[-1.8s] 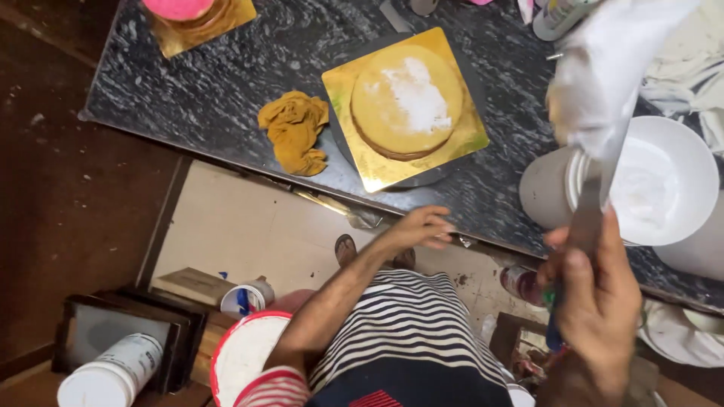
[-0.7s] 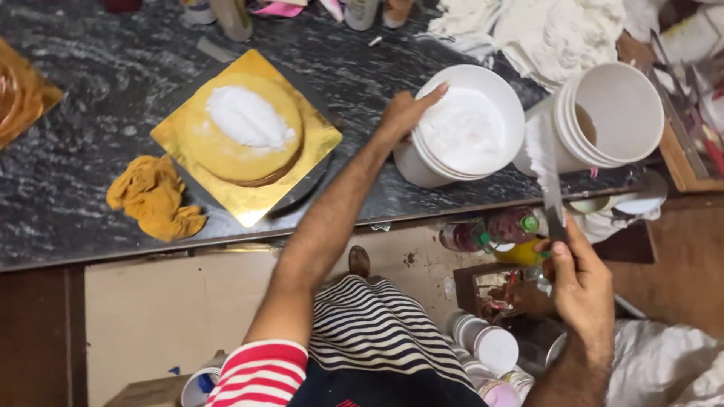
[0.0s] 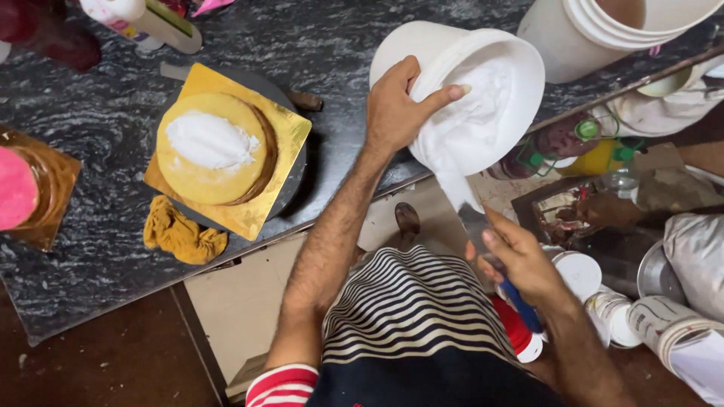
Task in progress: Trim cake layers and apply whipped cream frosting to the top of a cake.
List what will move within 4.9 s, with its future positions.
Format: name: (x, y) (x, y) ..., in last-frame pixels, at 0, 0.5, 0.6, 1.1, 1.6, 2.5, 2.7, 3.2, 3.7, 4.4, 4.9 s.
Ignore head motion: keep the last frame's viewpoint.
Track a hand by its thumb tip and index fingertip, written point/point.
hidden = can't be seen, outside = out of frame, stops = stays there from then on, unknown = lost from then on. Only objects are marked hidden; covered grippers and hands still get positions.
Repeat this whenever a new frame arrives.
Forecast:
blue-handled icing spatula: (475, 224) (493, 187) (445, 180) (209, 198) (215, 185) (236, 157) (252, 165) (245, 176) (248, 171) (223, 192) (239, 175)
stacked white tub of whipped cream: (462, 93) (386, 107) (358, 118) (309, 118) stops
round layer cake on square gold board: (219, 149) (219, 149) (219, 149) (179, 169) (174, 173) (188, 158) (178, 161) (182, 160) (185, 161) stops
dark grey round cake turntable: (238, 151) (238, 151) (238, 151) (200, 172) (193, 176) (204, 163) (195, 165) (198, 165) stops
left hand: (462, 94)/(421, 98) (369, 108)/(361, 125) (356, 129)/(351, 130) (222, 254)/(211, 236) (228, 254)/(226, 232) (177, 254)/(209, 227) (165, 261)/(199, 229) (173, 259)/(209, 225) (188, 255)/(231, 231) (190, 250)/(227, 224) (192, 248)/(230, 223)
right hand: (484, 232)/(469, 207) (500, 233)/(485, 204) (459, 230)/(444, 195) (247, 199)/(211, 185) (245, 199)/(222, 185) (261, 180)/(242, 162) (260, 190)/(239, 176) (269, 189)/(250, 175) (257, 193)/(233, 178) (250, 206)/(229, 187) (250, 196)/(222, 178)

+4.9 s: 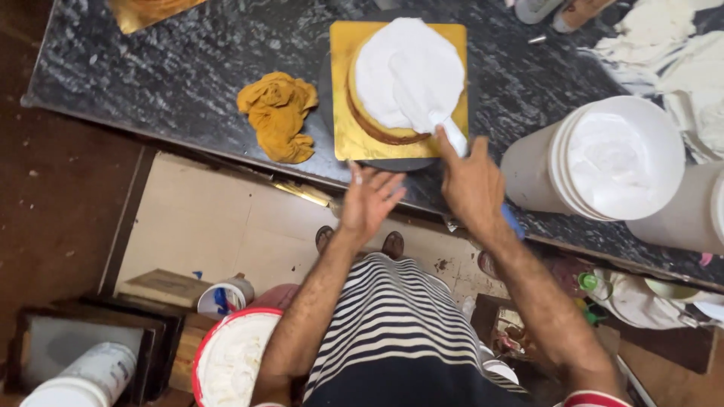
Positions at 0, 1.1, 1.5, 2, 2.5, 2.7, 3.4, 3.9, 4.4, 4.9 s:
blue-handled icing spatula: (458, 145) (435, 144) (430, 146) (461, 153) (485, 139) (428, 149) (484, 122) (469, 133) (450, 138) (443, 138)
round layer cake on square gold board: (404, 84) (399, 82) (397, 84) (399, 91) (401, 90) (408, 88) (407, 97) (412, 97) (411, 80) (414, 81)
left hand: (346, 164)/(371, 161) (342, 163)/(362, 155) (339, 167)/(362, 158) (349, 170)/(372, 171) (357, 171)/(378, 172) (339, 164)/(356, 158) (288, 97)/(308, 103) (331, 83)/(338, 93) (357, 171)/(346, 144) (372, 196)/(364, 157)
right hand: (449, 168)/(440, 134) (449, 174)/(443, 144) (445, 176)/(438, 143) (448, 175)/(438, 144) (471, 164)/(458, 131) (444, 180)/(437, 147) (485, 162)/(485, 130) (475, 167)/(472, 136) (456, 177)/(453, 144) (448, 178)/(446, 143)

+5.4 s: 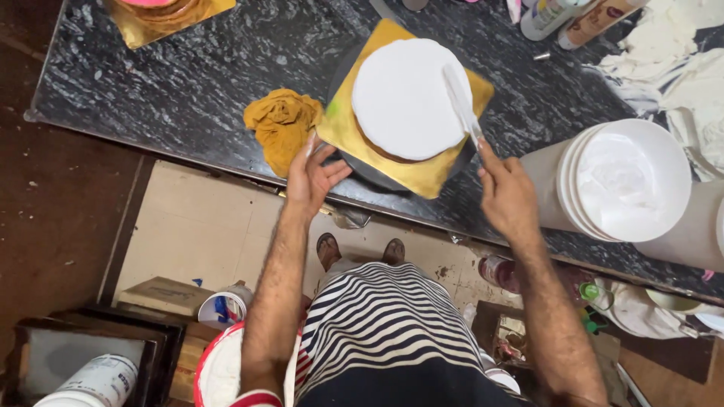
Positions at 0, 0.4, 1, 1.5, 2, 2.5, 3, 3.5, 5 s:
blue-handled icing spatula: (476, 136) (439, 143) (434, 142) (406, 156) (465, 122) (465, 124) (428, 148) (549, 137) (563, 281)
stacked white tub of whipped cream: (611, 182) (611, 182) (611, 182) (611, 182) (611, 182) (611, 182) (611, 182) (611, 182) (651, 194)
round layer cake on square gold board: (408, 103) (401, 110) (405, 86) (406, 86) (408, 94) (397, 99) (403, 97) (416, 91) (484, 86)
dark grey round cake turntable: (403, 114) (395, 120) (399, 100) (399, 100) (403, 106) (392, 111) (396, 110) (412, 107) (487, 101)
left hand: (308, 139)/(328, 131) (306, 80)/(322, 91) (365, 178)/(354, 159) (388, 198)/(373, 168) (362, 188)/(351, 153) (341, 172)/(319, 145) (417, 237)/(415, 196) (411, 211)/(404, 186) (626, 198)/(591, 178)
right hand: (480, 170)/(478, 142) (445, 181)/(442, 148) (445, 175)/(441, 145) (419, 190)/(414, 158) (470, 152)/(470, 124) (468, 159)/(466, 131) (439, 182)/(436, 152) (535, 187)/(544, 159) (559, 310)/(577, 282)

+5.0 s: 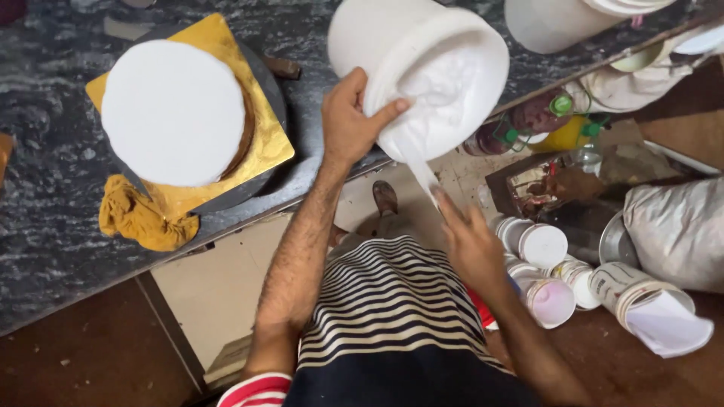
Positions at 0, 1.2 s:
blue-handled icing spatula: (436, 194) (495, 203)
stacked white tub of whipped cream: (421, 77) (382, 99)
left hand: (408, 95)/(370, 98) (321, 148)/(319, 152)
right hand: (449, 223)/(445, 188) (518, 240)/(497, 228)

